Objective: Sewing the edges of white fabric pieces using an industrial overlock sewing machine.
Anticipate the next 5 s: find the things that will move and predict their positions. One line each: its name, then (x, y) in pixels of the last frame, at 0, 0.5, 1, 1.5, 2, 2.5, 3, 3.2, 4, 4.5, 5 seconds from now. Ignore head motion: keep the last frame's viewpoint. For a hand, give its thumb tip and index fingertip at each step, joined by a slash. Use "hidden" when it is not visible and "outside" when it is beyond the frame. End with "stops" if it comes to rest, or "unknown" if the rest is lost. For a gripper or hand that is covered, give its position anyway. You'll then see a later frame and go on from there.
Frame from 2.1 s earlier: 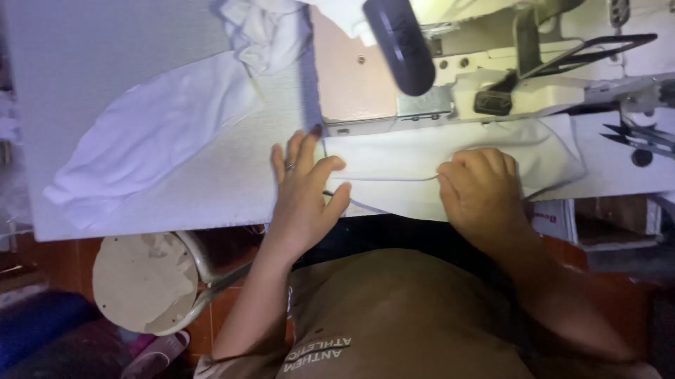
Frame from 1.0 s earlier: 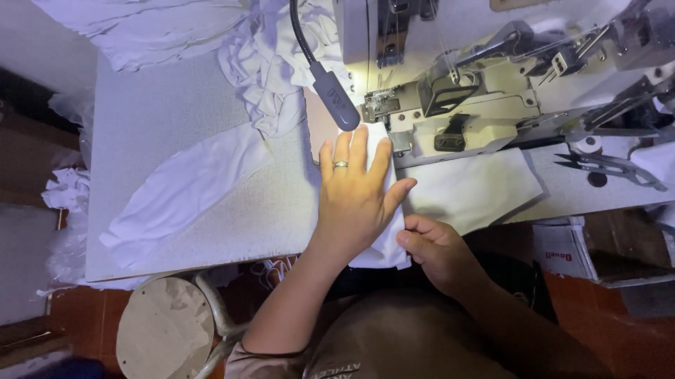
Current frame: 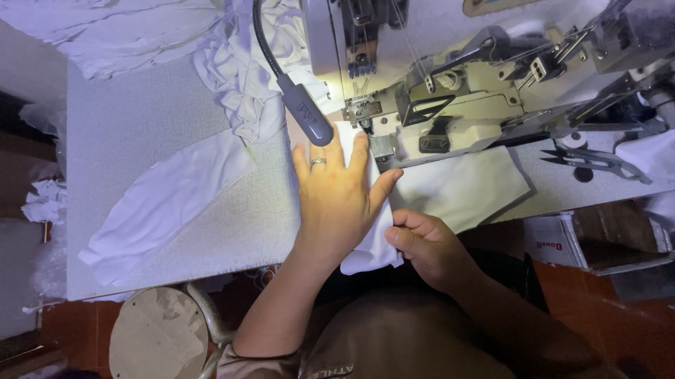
white fabric piece: (380, 211) (376, 213) (362, 202) (343, 176) (341, 178) (335, 199) (335, 207) (338, 204) (332, 214) (347, 198) (336, 145)
left hand: (399, 170)/(361, 136) (399, 166)/(367, 130) (331, 155)/(332, 139) (315, 114)/(323, 97) (352, 264)/(357, 229) (357, 274)/(359, 245) (374, 289)/(375, 267) (374, 297)/(375, 279) (368, 309)/(365, 265) (339, 172)/(325, 171) (317, 112)/(313, 94)
right hand: (386, 231)/(379, 238) (384, 227)/(380, 228) (389, 251)/(386, 259) (372, 207)/(367, 208) (375, 241)/(367, 228) (387, 271)/(385, 283) (389, 280)/(392, 289) (391, 283)/(387, 292) (366, 316)/(355, 298) (386, 291)/(373, 284) (377, 197)/(363, 193)

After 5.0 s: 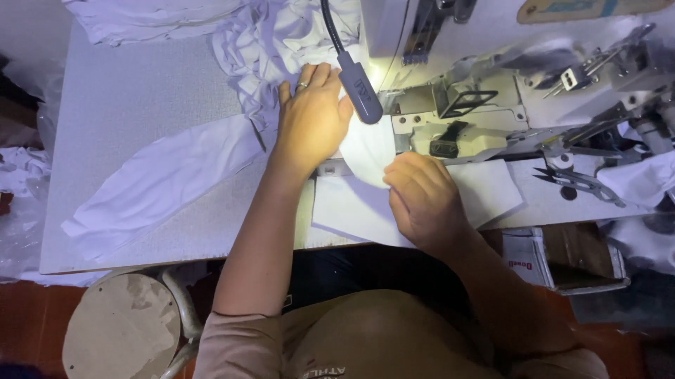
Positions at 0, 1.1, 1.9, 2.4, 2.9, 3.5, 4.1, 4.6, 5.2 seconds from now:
white fabric piece: (364, 132) (336, 72) (327, 69) stops
white fabric piece: (385, 208) (385, 208) (385, 208) (385, 208) (385, 208) (385, 208) (408, 212) (432, 198) (420, 196)
left hand: (343, 100)/(341, 84) (300, 46)/(298, 53) (270, 157)/(270, 170) (282, 216)/(287, 219) (276, 220)/(282, 223) (276, 224)/(284, 226) (327, 218)/(332, 220) (312, 214)/(312, 216) (340, 194)/(332, 185)
right hand: (401, 183)/(388, 178) (344, 215)/(342, 213) (333, 217)/(328, 211) (319, 216)/(328, 217) (318, 221)/(320, 218) (318, 226)/(319, 218) (340, 214)/(333, 217) (364, 198)/(366, 201) (414, 216)/(400, 209)

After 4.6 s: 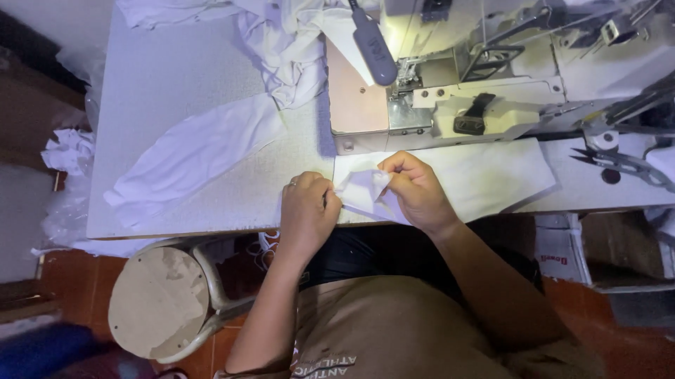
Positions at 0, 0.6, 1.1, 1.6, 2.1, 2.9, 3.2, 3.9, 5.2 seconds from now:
white fabric piece: (454, 179) (438, 178) (458, 223) (462, 148) (441, 175) (441, 174) (439, 181) (435, 173) (398, 195)
left hand: (331, 193)/(331, 195) (360, 174)/(352, 165) (394, 283)/(405, 282) (342, 170)/(350, 170) (358, 186)/(360, 184) (348, 180)/(343, 182) (348, 178)/(342, 184) (344, 181)/(345, 178) (438, 128)/(407, 89)
right hand: (383, 178)/(384, 181) (435, 198)/(420, 191) (506, 199)/(488, 173) (562, 165)/(548, 148) (440, 202)/(452, 182) (447, 182)/(445, 183) (447, 179)/(446, 182) (436, 181)/(437, 184) (416, 201)/(406, 205)

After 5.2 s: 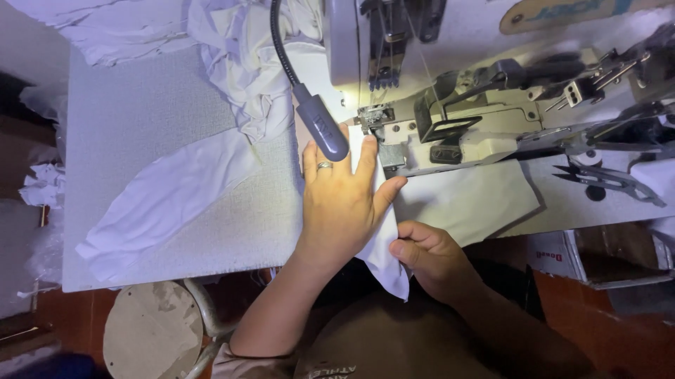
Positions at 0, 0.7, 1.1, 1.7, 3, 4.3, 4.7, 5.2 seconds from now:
white fabric piece: (380, 226) (382, 229) (370, 213) (346, 180) (351, 230) (353, 204) (345, 163) (327, 116)
left hand: (406, 177)/(370, 136) (406, 172)/(380, 134) (343, 167)/(347, 145) (321, 103)/(322, 78) (368, 303)/(367, 294) (344, 169)/(333, 150) (324, 112)/(326, 85) (312, 66)/(312, 49)
right hand: (394, 244)/(385, 247) (389, 243)/(390, 243) (398, 255)/(392, 264) (370, 207)/(365, 208) (380, 297)/(374, 300) (385, 292)/(377, 281) (379, 209)/(367, 207) (366, 174)/(369, 171)

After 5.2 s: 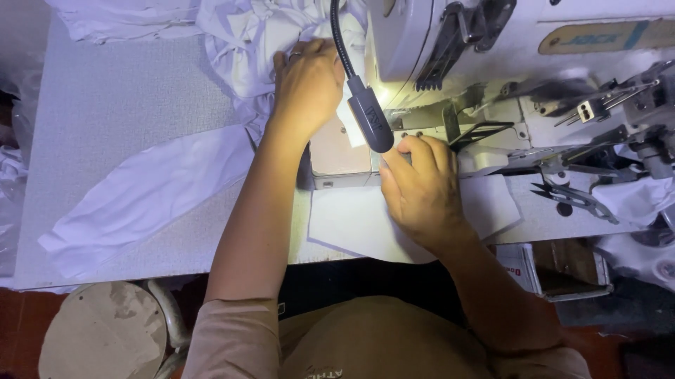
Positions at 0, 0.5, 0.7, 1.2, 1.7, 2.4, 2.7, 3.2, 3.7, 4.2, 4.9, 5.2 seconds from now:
white fabric piece: (350, 111) (338, 87) (333, 82) stops
white fabric piece: (380, 223) (380, 223) (388, 239) (384, 248) (448, 244) outside (544, 318) (450, 235) (435, 212) (406, 198) (421, 185) (409, 189)
left hand: (331, 65)/(330, 50) (308, 76)/(304, 79) (286, 181)/(280, 179) (328, 208)/(319, 211) (404, 271)/(412, 252) (444, 318)/(446, 296) (345, 307)/(347, 313) (313, 226)/(317, 231) (343, 229)/(346, 228) (326, 226)/(325, 223) (326, 217)/(323, 218) (333, 234)/(327, 215)
right hand: (388, 168)/(388, 166) (333, 240)/(330, 237) (328, 234)/(331, 231) (339, 236)/(330, 235) (396, 246)/(392, 216) (651, 246)/(647, 238) (644, 198)/(646, 186) (552, 182)/(553, 178) (514, 229)/(499, 221) (422, 227)/(423, 228) (426, 205)/(427, 218) (412, 224)/(411, 213)

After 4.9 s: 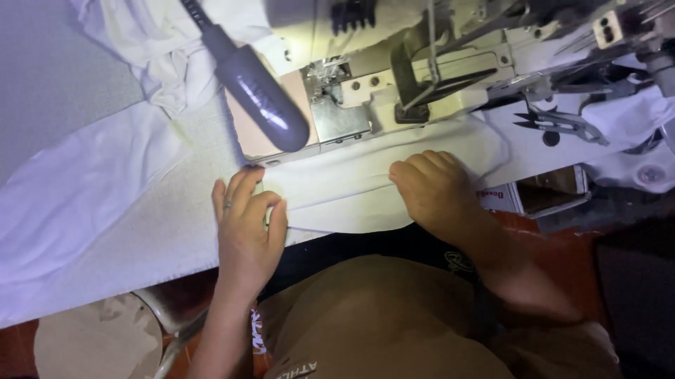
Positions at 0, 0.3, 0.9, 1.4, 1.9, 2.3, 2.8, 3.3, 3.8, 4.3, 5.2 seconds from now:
white fabric piece: (380, 166) (372, 171) (296, 236) (352, 214) (355, 198) (363, 197) (351, 203) (334, 191) (302, 162) (300, 180) (305, 210)
left hand: (282, 202)/(280, 203) (295, 220)/(284, 199) (280, 133)/(285, 142) (387, 181)/(344, 129) (384, 153)/(334, 105) (390, 140)/(343, 89) (384, 141)/(340, 92) (285, 127)/(288, 98) (214, 92)/(208, 63) (343, 266)/(348, 241) (350, 315)/(352, 295)
right hand: (397, 169)/(401, 182) (384, 194)/(381, 180) (330, 256)/(318, 259) (363, 242)/(355, 251) (367, 226)/(358, 235) (377, 212)/(366, 220) (361, 221)/(362, 224) (363, 226)/(357, 237) (333, 192)/(317, 177) (358, 259)/(354, 270) (367, 282)/(366, 296)

